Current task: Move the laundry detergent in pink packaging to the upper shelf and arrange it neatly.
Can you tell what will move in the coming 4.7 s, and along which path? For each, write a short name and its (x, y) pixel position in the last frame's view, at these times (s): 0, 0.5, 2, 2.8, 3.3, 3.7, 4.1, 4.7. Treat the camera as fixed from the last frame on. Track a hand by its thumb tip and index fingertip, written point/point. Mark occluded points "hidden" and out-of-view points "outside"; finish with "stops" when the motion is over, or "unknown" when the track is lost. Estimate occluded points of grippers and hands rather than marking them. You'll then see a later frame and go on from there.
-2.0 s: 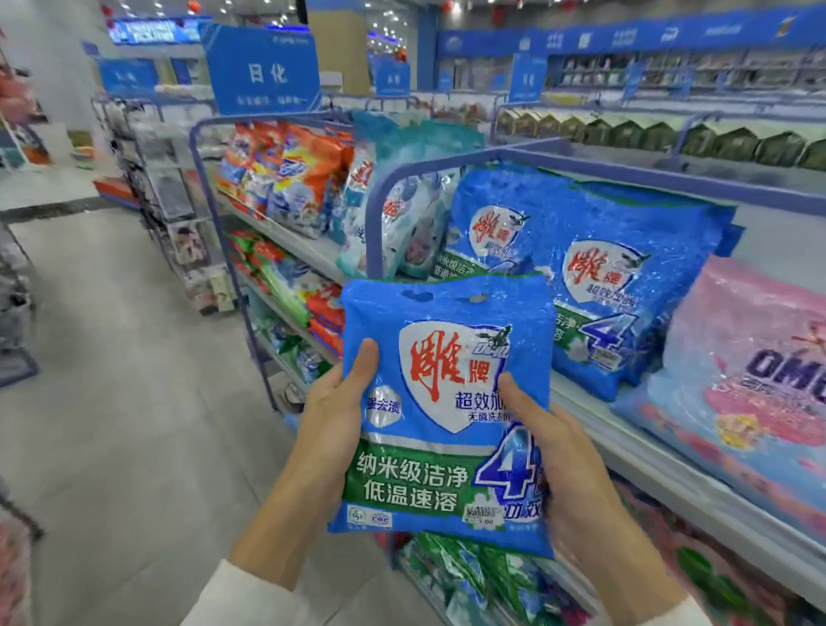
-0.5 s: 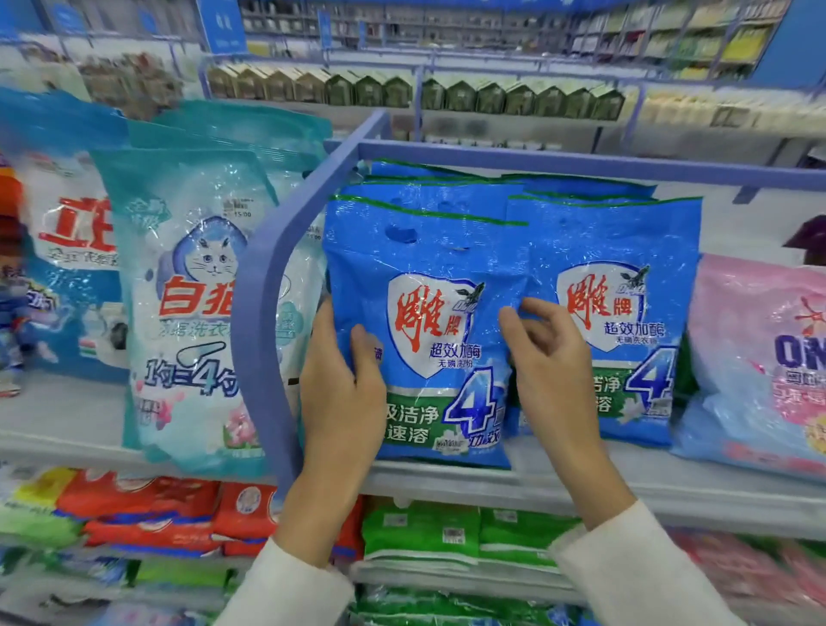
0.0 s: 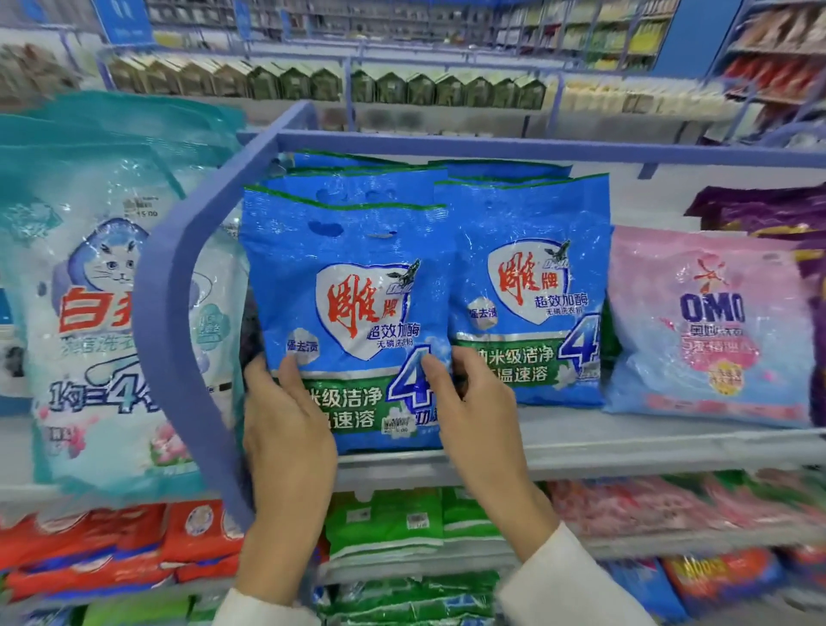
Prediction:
blue Diao detergent bag: (351, 323) (364, 332) (473, 360) stops
left hand: (282, 359)/(286, 360) (280, 248)/(289, 284) (731, 622)/(712, 559) unknown
right hand: (427, 354)/(427, 365) (423, 251)/(459, 291) outside unknown

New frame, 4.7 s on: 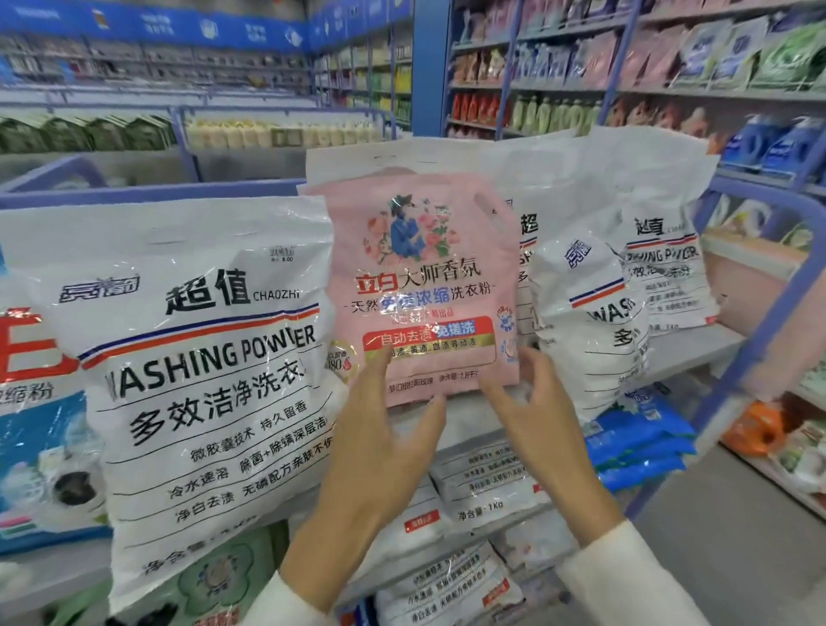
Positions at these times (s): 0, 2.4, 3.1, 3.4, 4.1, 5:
pink Liby detergent pouch with red cap: (419, 287) (524, 407) outside outside hidden hidden
left hand: (445, 390)/(398, 331) outside/(419, 539) unknown
right hand: (476, 371)/(504, 345) (675, 469)/(726, 530) outside unknown

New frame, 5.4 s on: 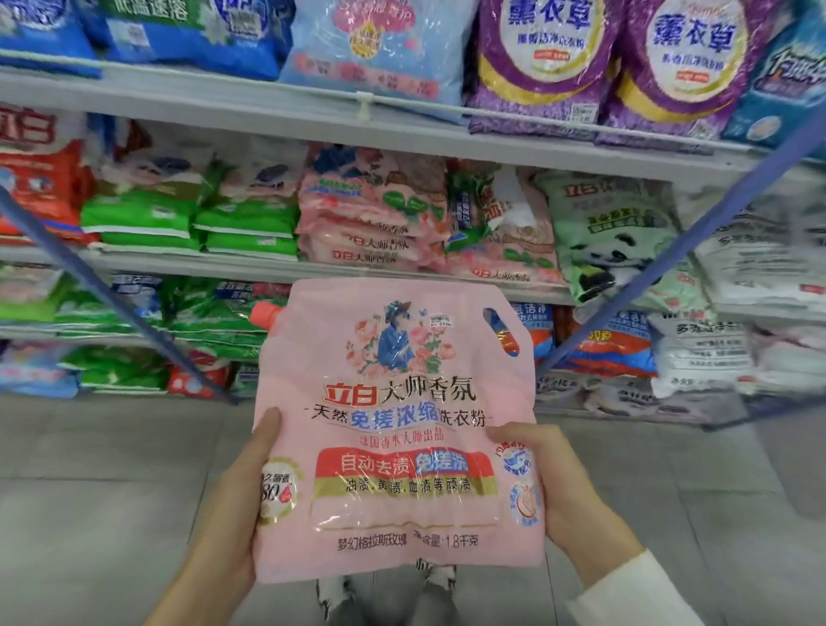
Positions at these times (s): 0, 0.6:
pink Liby detergent pouch with red cap: (398, 423) (504, 441)
left hand: (296, 408)/(328, 422) (441, 469)/(428, 454)
right hand: (485, 446)/(468, 431) (568, 483)/(550, 462)

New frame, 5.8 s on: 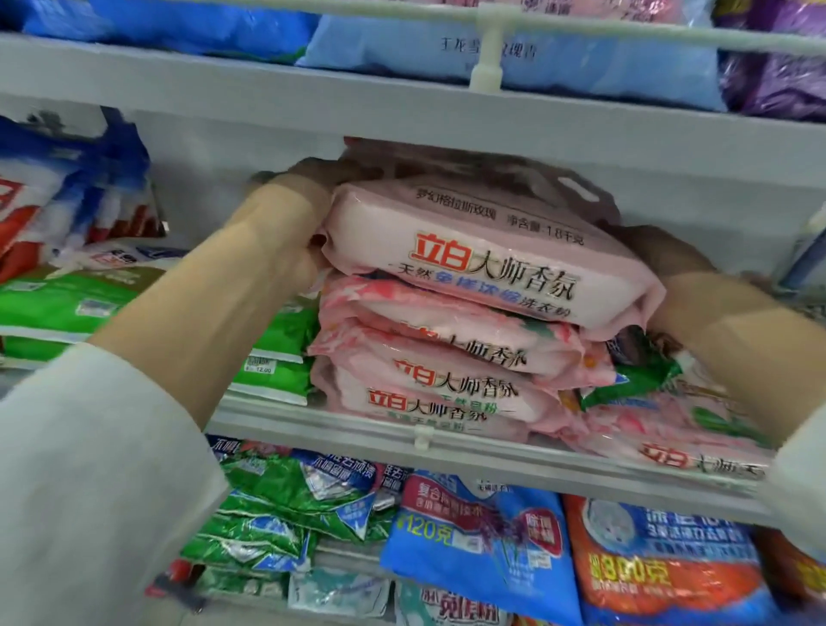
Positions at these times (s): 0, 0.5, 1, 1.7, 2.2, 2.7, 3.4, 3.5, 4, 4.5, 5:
pink Liby detergent pouch with red cap: hidden (477, 251) (454, 251) (397, 266) stops
green and white Ariel detergent bag: (645, 368) (645, 368) (645, 368) (681, 330) (776, 401) outside hidden hidden hidden hidden outside

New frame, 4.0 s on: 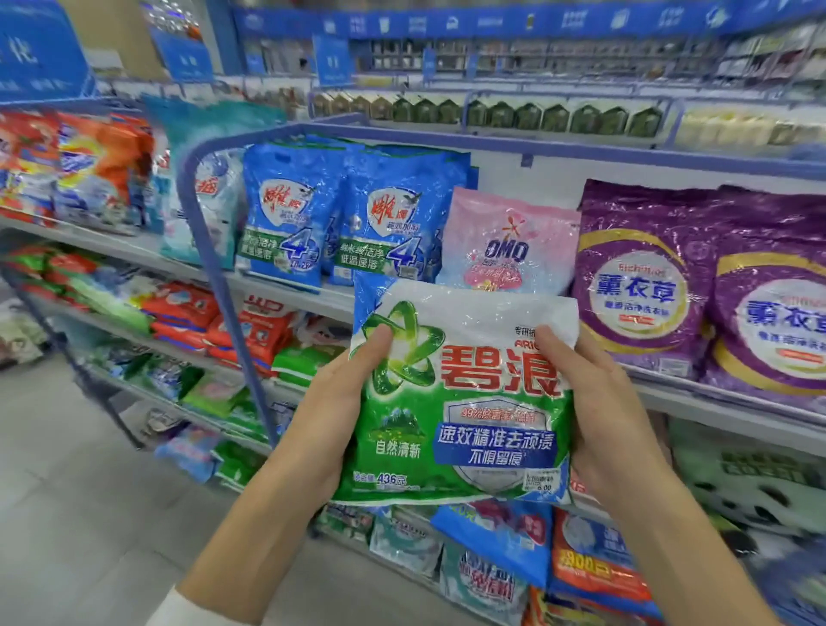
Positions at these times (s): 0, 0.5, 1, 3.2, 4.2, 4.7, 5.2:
green and white Ariel detergent bag: (458, 394) (444, 404) (433, 347) (389, 300) (497, 262) stops
left hand: (390, 335)/(420, 353) (377, 343)/(412, 364) (384, 293)/(406, 314) (345, 257)/(367, 267) (463, 192)/(471, 193) (483, 255)/(468, 240) (470, 303)/(461, 263)
right hand: (534, 333)/(525, 317) (527, 333)/(512, 331) (529, 286)/(530, 297) (481, 235)/(456, 268) (562, 216)/(548, 228) (500, 303)/(536, 274) (504, 317)/(537, 273)

